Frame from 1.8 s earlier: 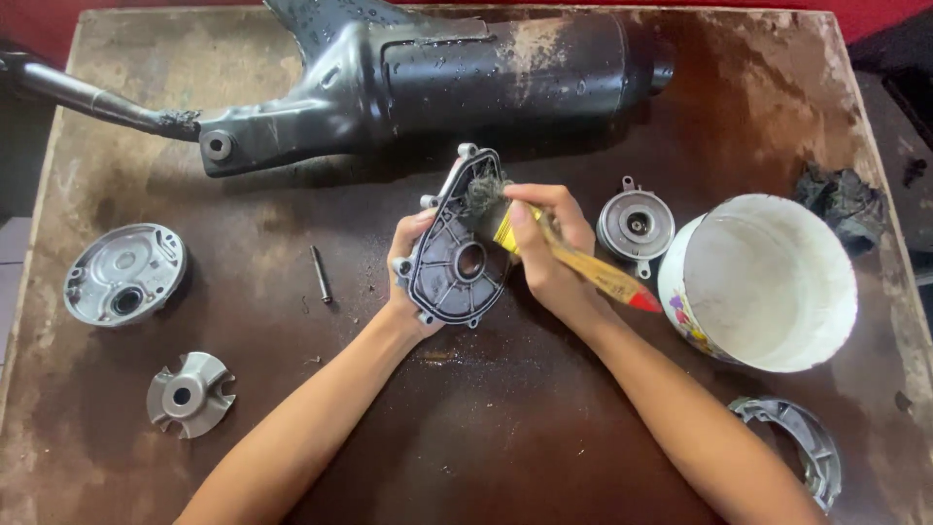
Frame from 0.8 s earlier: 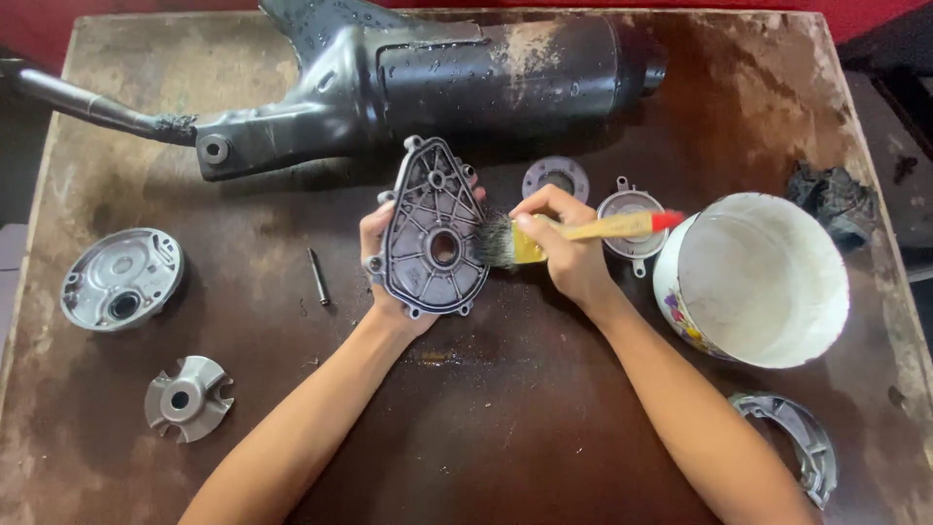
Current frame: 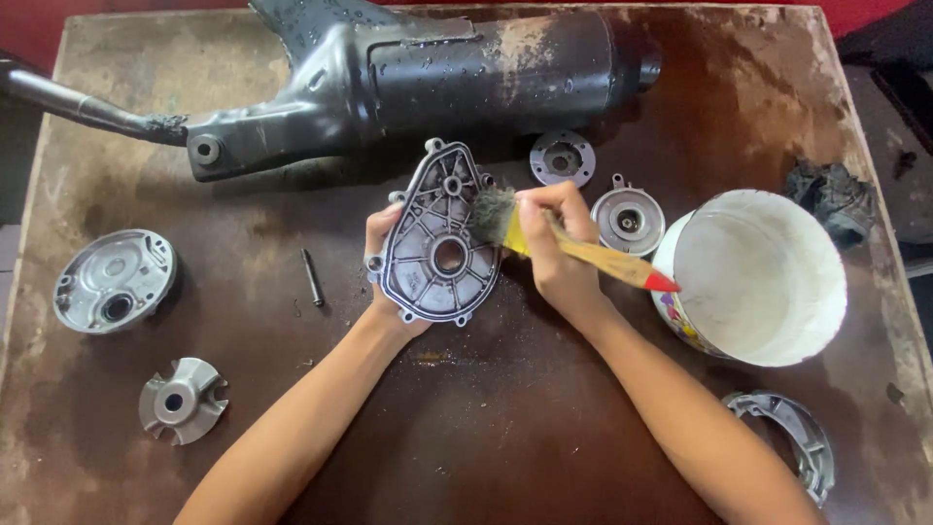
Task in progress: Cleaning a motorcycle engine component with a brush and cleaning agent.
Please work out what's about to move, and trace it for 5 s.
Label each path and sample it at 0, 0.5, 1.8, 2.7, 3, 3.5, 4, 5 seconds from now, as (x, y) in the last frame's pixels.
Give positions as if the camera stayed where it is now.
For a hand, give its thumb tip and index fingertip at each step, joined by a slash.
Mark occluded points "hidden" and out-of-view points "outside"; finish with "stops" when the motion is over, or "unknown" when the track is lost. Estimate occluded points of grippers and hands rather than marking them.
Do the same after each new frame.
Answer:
wooden paintbrush with red tip: (571, 248) (807, 236) (553, 214) (546, 269) (557, 244) (556, 255) (577, 247) (564, 242)
left hand: (396, 202)/(463, 196) (403, 208)/(473, 174) (410, 216)/(463, 213) (392, 210)/(454, 192) (394, 212)/(456, 194) (380, 211)/(457, 178) (380, 209)/(462, 176) (380, 203)/(454, 171)
right hand: (527, 207)/(523, 207) (729, 210)/(731, 211) (482, 193)/(473, 196) (493, 221)/(488, 216) (504, 214)/(499, 209) (506, 229)/(498, 227) (519, 223)/(509, 218) (508, 234)/(497, 229)

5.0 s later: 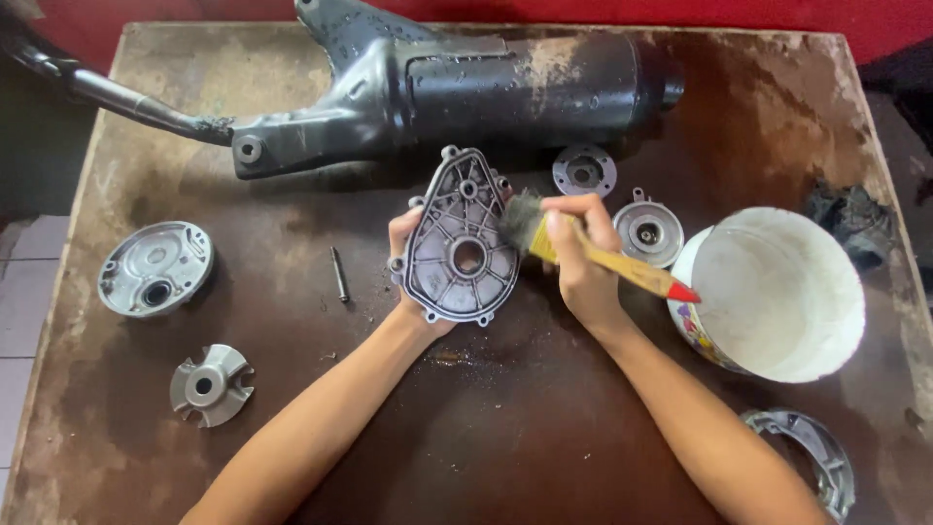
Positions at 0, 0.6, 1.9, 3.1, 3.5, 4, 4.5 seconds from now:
wooden paintbrush with red tip: (592, 252) (573, 294) (588, 270) (574, 290) (595, 264) (590, 266) (581, 277)
right hand: (537, 241)/(526, 235) (532, 260)/(524, 257) (532, 256)/(525, 252) (533, 261)/(527, 258) (544, 249)/(539, 243) (538, 249)/(534, 244) (529, 255)/(524, 250)

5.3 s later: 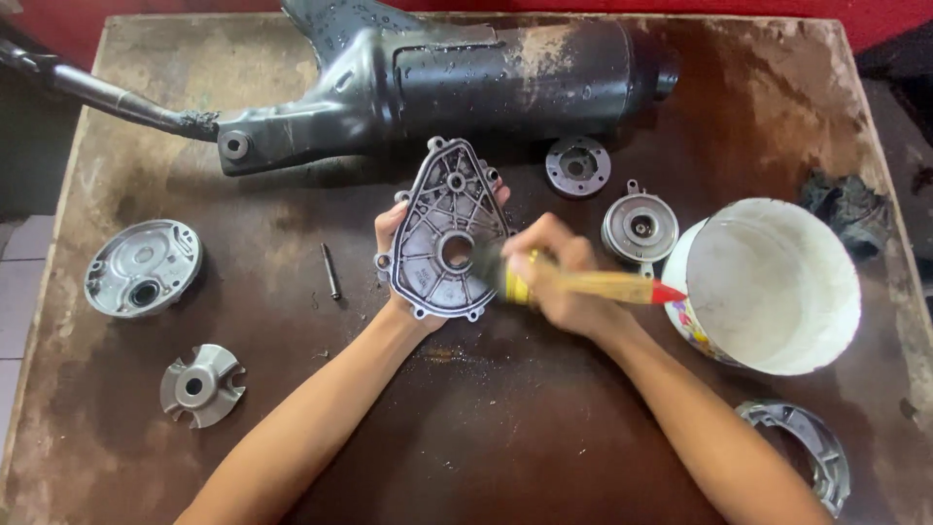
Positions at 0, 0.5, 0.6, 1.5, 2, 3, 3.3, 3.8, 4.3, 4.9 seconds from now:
silver metal gearbox cover: (445, 236) (444, 234) (445, 237) (465, 244) (463, 245) (456, 239) (438, 229) stops
wooden paintbrush with red tip: (571, 281) (576, 269) (564, 281) (551, 230) (556, 221) (589, 240) (565, 266) (578, 263) (572, 265) (557, 297)
left hand: (401, 197)/(473, 164) (403, 197)/(475, 162) (402, 200)/(474, 165) (428, 204)/(471, 216) (430, 205)/(493, 200) (416, 198)/(490, 186) (391, 188)/(465, 160) (398, 196)/(465, 162) stops
right hand: (527, 248)/(523, 240) (527, 243)/(522, 239) (523, 254)/(519, 254) (483, 205)/(482, 195) (487, 202)/(486, 190) (524, 222)/(520, 213) (519, 244)/(513, 243) (524, 248)/(517, 246) (512, 247)/(507, 241) (514, 251)/(508, 240)

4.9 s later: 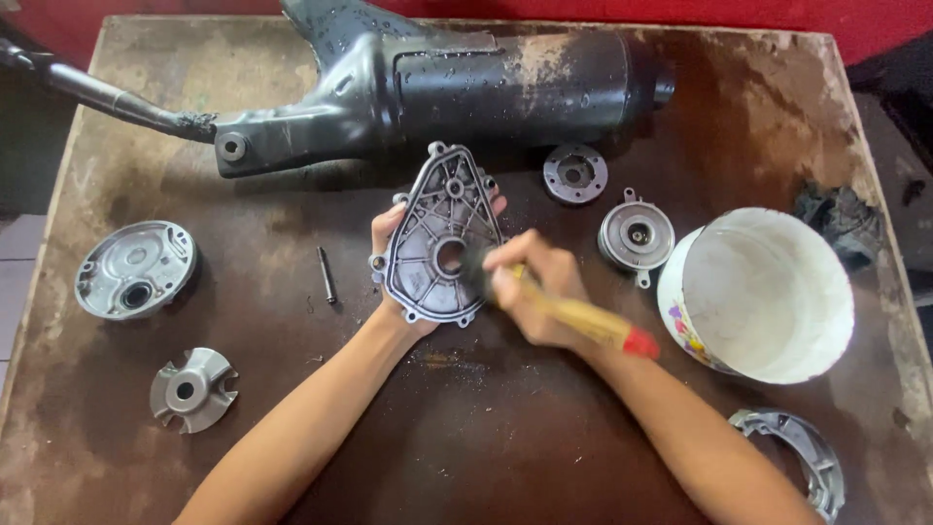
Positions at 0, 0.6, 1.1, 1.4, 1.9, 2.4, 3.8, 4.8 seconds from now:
silver metal gearbox cover: (440, 241) (450, 250) (450, 256) (455, 249) (455, 257) (453, 255) (472, 242) (468, 225)
wooden paintbrush with red tip: (554, 306) (551, 298) (540, 314) (556, 277) (549, 281) (567, 309) (544, 273) (575, 294)
left hand: (398, 204)/(471, 171) (418, 211)/(490, 189) (422, 219)/(494, 200) (430, 218)/(491, 205) (434, 223)/(468, 170) (420, 210)/(469, 202) (414, 211)/(501, 216) (387, 206)/(475, 189)
right hand: (512, 259)/(506, 249) (508, 264)/(502, 259) (499, 261)/(497, 252) (511, 239)/(521, 213) (507, 233)/(510, 217) (514, 280)/(505, 268) (480, 260)/(475, 255) (530, 248)/(527, 242)

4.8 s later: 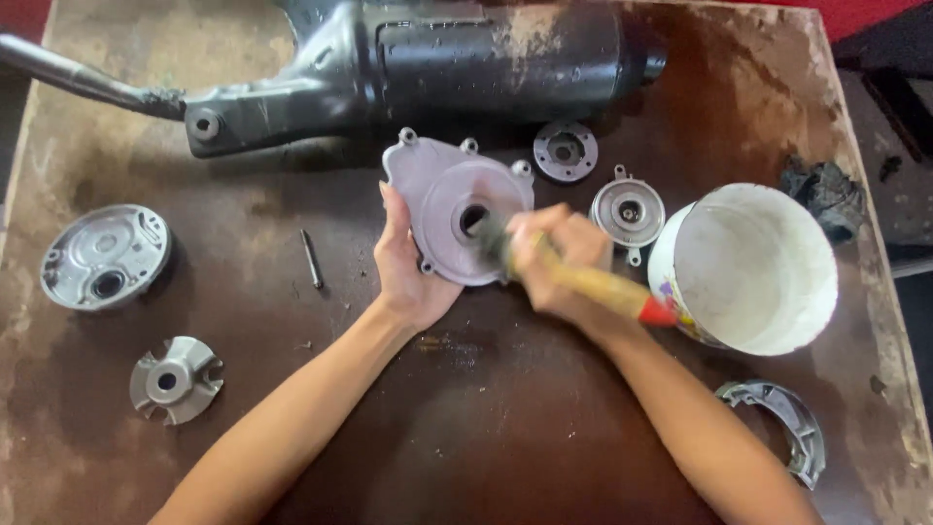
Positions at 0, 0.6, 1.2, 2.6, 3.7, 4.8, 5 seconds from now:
silver metal gearbox cover: (459, 207) (458, 205) (458, 211) (462, 208) (472, 233) (479, 253) (479, 250)
wooden paintbrush with red tip: (569, 274) (583, 249) (562, 291) (576, 248) (549, 276) (539, 271) (543, 267)
left hand: (376, 188)/(465, 169) (370, 188)/(454, 169) (376, 188)/(460, 178) (378, 186)/(463, 174) (457, 179)/(468, 167) (456, 181)/(473, 193) (454, 183)/(469, 187)
right hand: (523, 228)/(520, 223) (541, 218)/(542, 215) (521, 240)/(524, 231) (526, 217)/(521, 204) (499, 258)/(493, 241) (497, 236)/(496, 209) (501, 237)/(501, 211)

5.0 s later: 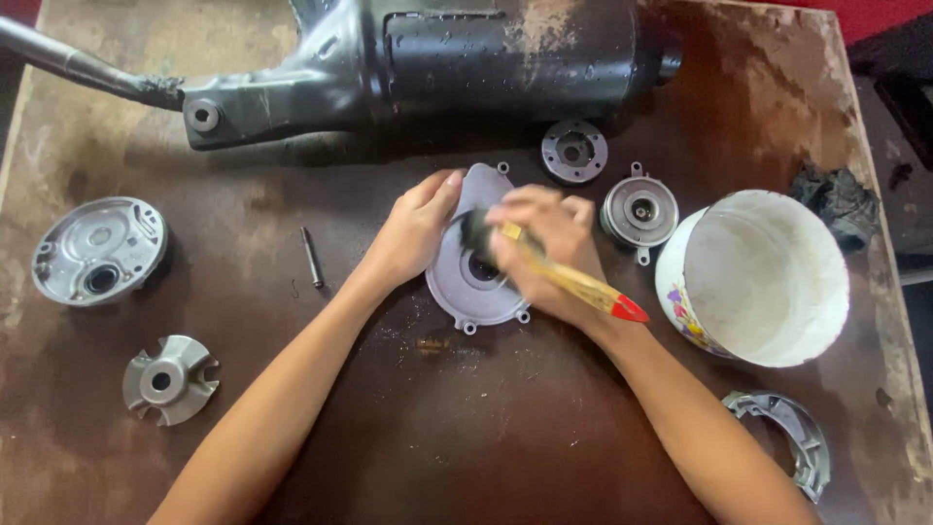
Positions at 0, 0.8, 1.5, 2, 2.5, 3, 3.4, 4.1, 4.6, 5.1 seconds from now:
silver metal gearbox cover: (480, 248) (439, 242) (481, 246) (484, 252) (483, 245) (482, 231) (472, 208) (463, 228) (455, 223) (451, 217)
wooden paintbrush with red tip: (545, 267) (755, 239) (543, 248) (542, 222) (559, 248) (571, 253) (619, 252) (553, 309) (550, 309) (558, 300)
left hand: (455, 178)/(470, 183) (418, 188)/(415, 171) (450, 178)/(471, 177) (455, 179)/(475, 180) (452, 177)/(473, 172) (449, 176)/(461, 165) (404, 160)/(431, 144) (453, 182)/(499, 172) (409, 177)/(476, 170) (397, 159)/(457, 134)
right hand: (502, 235)/(503, 209) (718, 234)/(721, 234) (490, 226)/(481, 214) (495, 195)/(490, 179) (514, 213)/(511, 190) (528, 214)/(522, 199) (577, 210)/(547, 204) (499, 279)/(489, 266) (500, 273)/(491, 255) (505, 263)/(502, 241)

